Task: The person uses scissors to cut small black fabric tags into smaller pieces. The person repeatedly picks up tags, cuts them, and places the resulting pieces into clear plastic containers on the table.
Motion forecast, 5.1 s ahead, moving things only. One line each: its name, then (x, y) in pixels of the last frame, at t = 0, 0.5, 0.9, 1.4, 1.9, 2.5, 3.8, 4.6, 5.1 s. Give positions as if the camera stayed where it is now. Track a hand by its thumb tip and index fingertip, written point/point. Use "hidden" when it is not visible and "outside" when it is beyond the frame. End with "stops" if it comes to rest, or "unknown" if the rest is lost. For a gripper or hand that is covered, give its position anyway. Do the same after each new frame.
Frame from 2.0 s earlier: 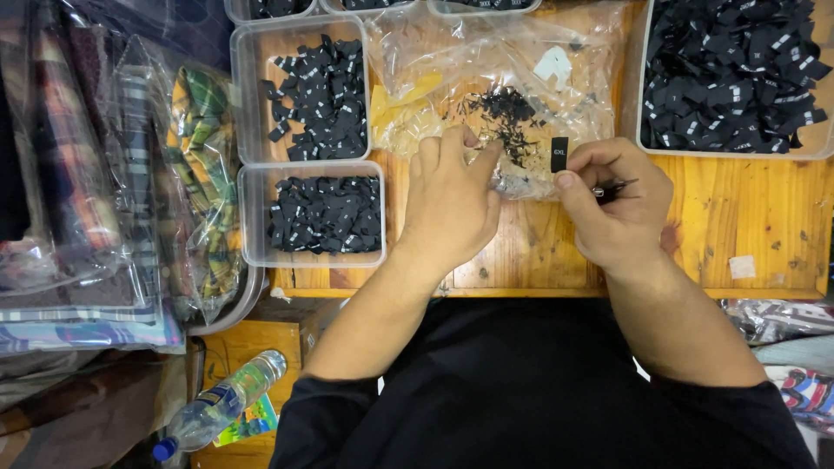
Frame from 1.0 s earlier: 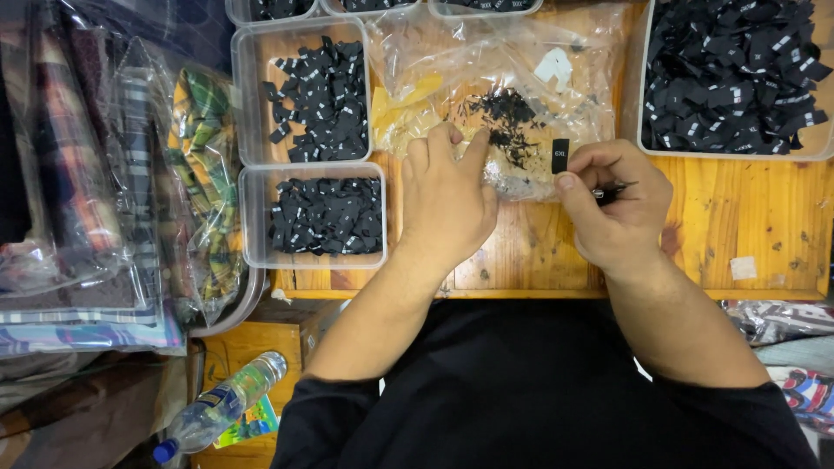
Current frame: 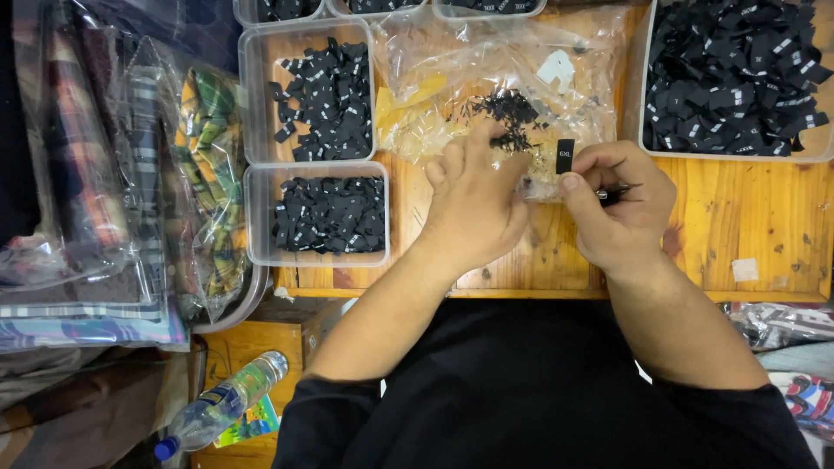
black thread snips: (609, 195) (609, 196) (611, 195) (608, 195) (607, 194) (605, 194) (602, 178) (587, 176) (583, 178)
black XXL fabric tag: (564, 155) (566, 156) (567, 155) (565, 154) (563, 153) (562, 154) (550, 150) (537, 151) (536, 149)
left hand: (514, 209)/(523, 169) (533, 209)/(536, 167) (500, 189)/(496, 162) (503, 188)/(503, 148) (505, 175)/(501, 124) (506, 156)/(483, 151) (515, 147)/(495, 162) (500, 150)/(496, 137) (487, 151)/(496, 138)
right hand: (566, 168)/(573, 166) (567, 169)/(576, 166) (569, 168)/(576, 164) (567, 168)/(574, 165) (566, 165)/(573, 163) (564, 167)/(573, 165) (554, 166)/(561, 159) (543, 162)/(551, 159) (543, 159)/(549, 159)

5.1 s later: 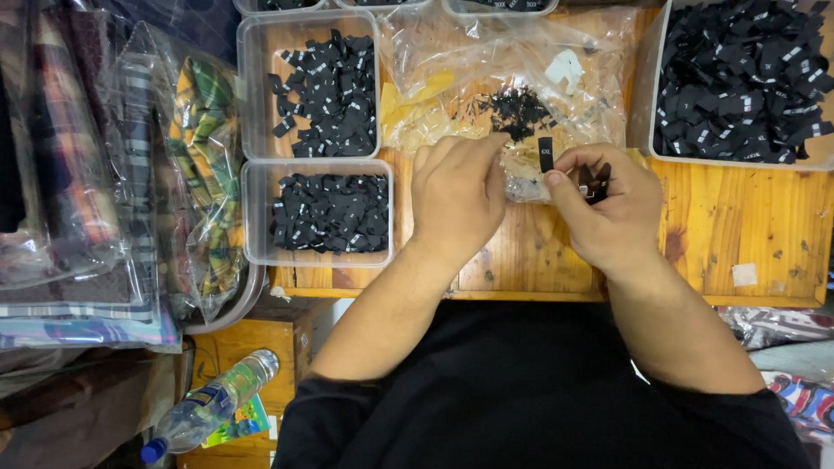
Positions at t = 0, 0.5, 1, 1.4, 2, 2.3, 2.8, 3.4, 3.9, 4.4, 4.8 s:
black thread snips: (593, 185) (596, 180) (596, 175) (577, 189) (574, 182) (574, 181) (566, 187) (575, 181) (576, 184) (535, 166) (525, 173)
black XXL fabric tag: (546, 154) (558, 143) (559, 139) (528, 168) (512, 170) (519, 169) (519, 177) (522, 176) (523, 176) (497, 154) (494, 155)
left hand: (496, 154)/(505, 142) (478, 189)/(487, 184) (492, 193)/(503, 180) (480, 187)/(496, 118) (506, 173)/(516, 147) (508, 171)/(513, 152) (521, 181)/(527, 157) (514, 174)/(513, 161) (527, 179)/(527, 165) (487, 161)/(492, 153) (493, 161)/(495, 152)
right hand: (552, 165)/(559, 164) (564, 161)/(570, 157) (565, 159)/(570, 156) (541, 182)/(542, 175) (538, 180)/(536, 170) (535, 179)/(536, 169) (531, 186)/(533, 177) (538, 179)/(539, 170) (538, 174)/(540, 170) (545, 168)/(526, 158) (529, 181)/(519, 169)

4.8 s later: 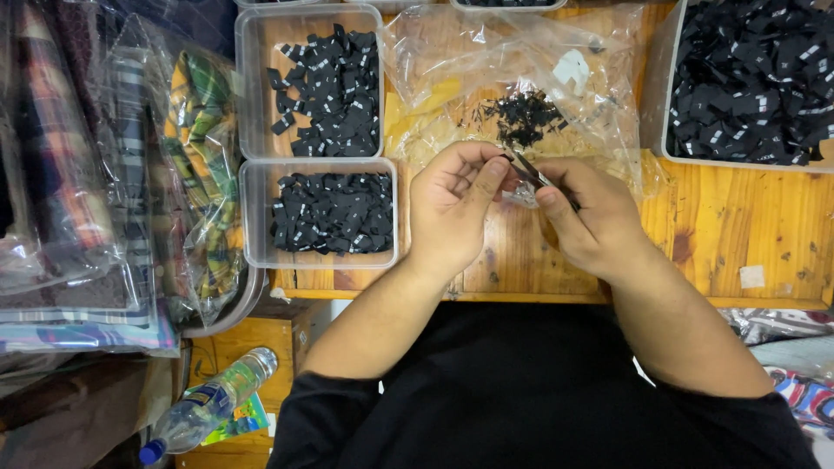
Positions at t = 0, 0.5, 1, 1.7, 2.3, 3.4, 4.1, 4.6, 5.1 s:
right hand: (540, 183)/(528, 170) (545, 182)/(546, 163) (541, 184)/(546, 168) (541, 184)/(549, 170) (543, 182)/(549, 169) (546, 179)/(550, 165) (544, 179)/(547, 172) (553, 174)/(556, 163) (537, 183)/(543, 172)

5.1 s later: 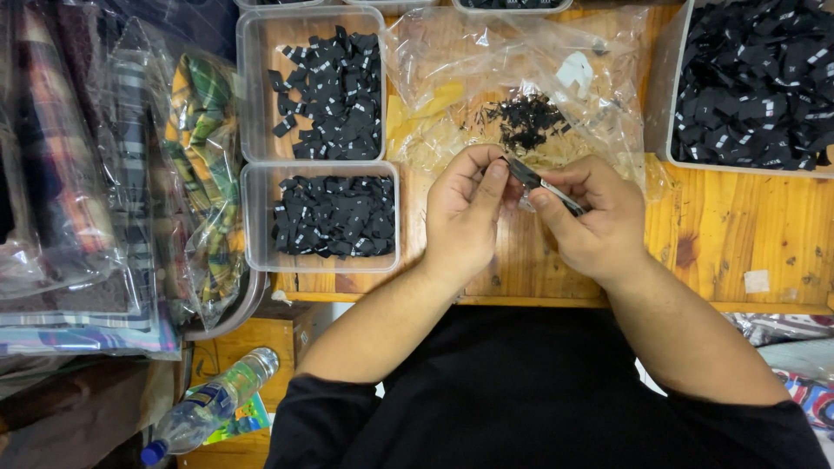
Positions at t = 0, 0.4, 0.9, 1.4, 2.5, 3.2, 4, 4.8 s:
black thread snips: (540, 182) (540, 183) (540, 183) (540, 182) (561, 167) (600, 180) (629, 158) outside
black XXL fabric tag: (503, 160) (504, 160) (503, 158) (505, 157) (507, 159) (546, 184) (563, 169) hidden
left hand: (500, 166)/(513, 163) (501, 167)/(508, 161) (499, 164)/(506, 158) (502, 164)/(507, 159) (480, 161)/(514, 144) (534, 194)/(531, 141) (547, 192)/(539, 158) (553, 191)/(563, 178)
right hand: (540, 189)/(546, 177) (541, 183)/(546, 178) (537, 187)/(543, 175) (540, 183)/(547, 173) (572, 183)/(569, 133) (558, 176)/(556, 161) (589, 166)/(587, 166) outside

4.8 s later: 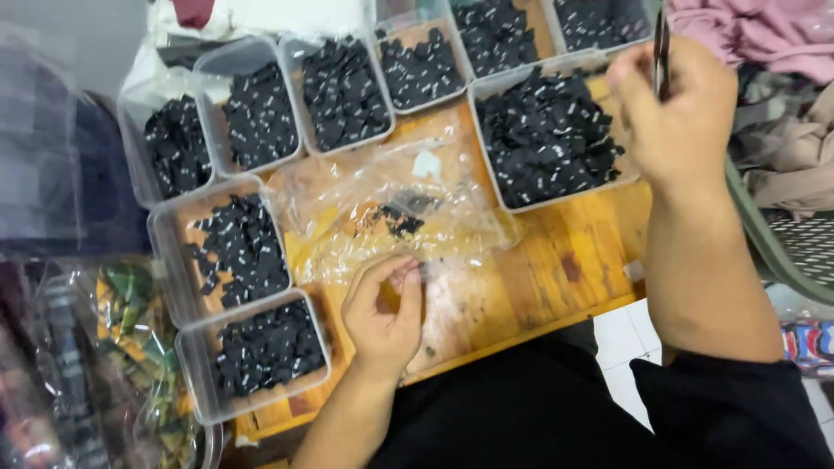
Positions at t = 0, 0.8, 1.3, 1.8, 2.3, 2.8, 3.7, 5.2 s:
black thread snips: (662, 55) (599, 67) (543, 77) (571, 85) (543, 125) (453, 298) (443, 260) (436, 265)
small black fabric tag: hidden hidden hidden hidden hidden (429, 281) (412, 263) (393, 262)
left hand: (411, 272)/(413, 260) (418, 271)/(417, 257) (426, 274)/(427, 261) (427, 275)/(428, 262) (419, 272)/(423, 264) (412, 268)/(416, 249) (410, 271)/(392, 247) (393, 266)/(394, 260)
right hand: (619, 63)/(623, 77) (572, 71)/(566, 65) (538, 92)/(546, 74) (545, 93)/(541, 87) (524, 125)/(521, 113) (442, 278)/(427, 272) (423, 261)/(415, 249) (431, 267)/(429, 253)

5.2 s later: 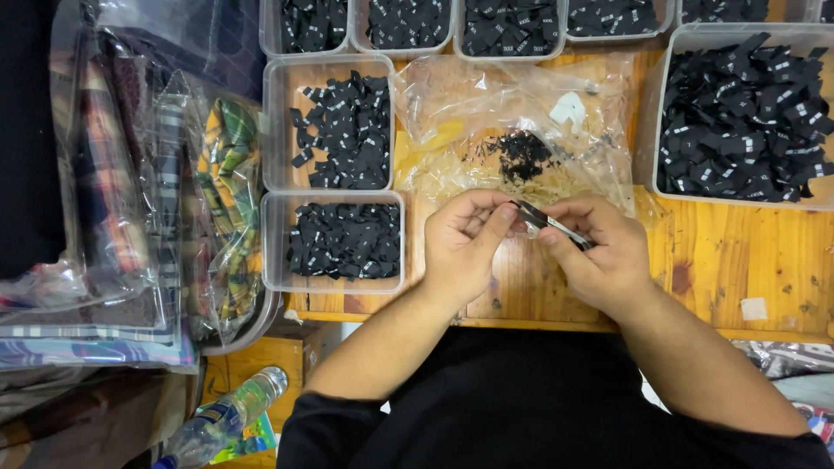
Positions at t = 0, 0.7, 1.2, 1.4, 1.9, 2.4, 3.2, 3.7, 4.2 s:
black thread snips: (551, 224) (552, 227) (557, 223) (558, 222) (552, 226) (561, 222) (566, 214) (560, 217) (566, 222)
small black fabric tag: (513, 205) (516, 209) (518, 208) (517, 207) (517, 212) (519, 211) (510, 205) (506, 204) (528, 213)
left hand: (512, 209)/(514, 202) (515, 213)/(515, 203) (517, 211)/(516, 203) (517, 212)/(519, 203) (517, 212)/(519, 203) (518, 210)/(517, 200) (511, 209)/(514, 187) (501, 205)/(497, 185) (524, 213)/(516, 192)
right hand: (545, 224)/(548, 208) (546, 227)/(552, 214) (556, 218)/(559, 210) (552, 221)/(556, 210) (547, 229)/(554, 216) (558, 218)/(562, 209) (570, 216)/(572, 197) (561, 219)/(560, 201) (546, 221)/(551, 201)

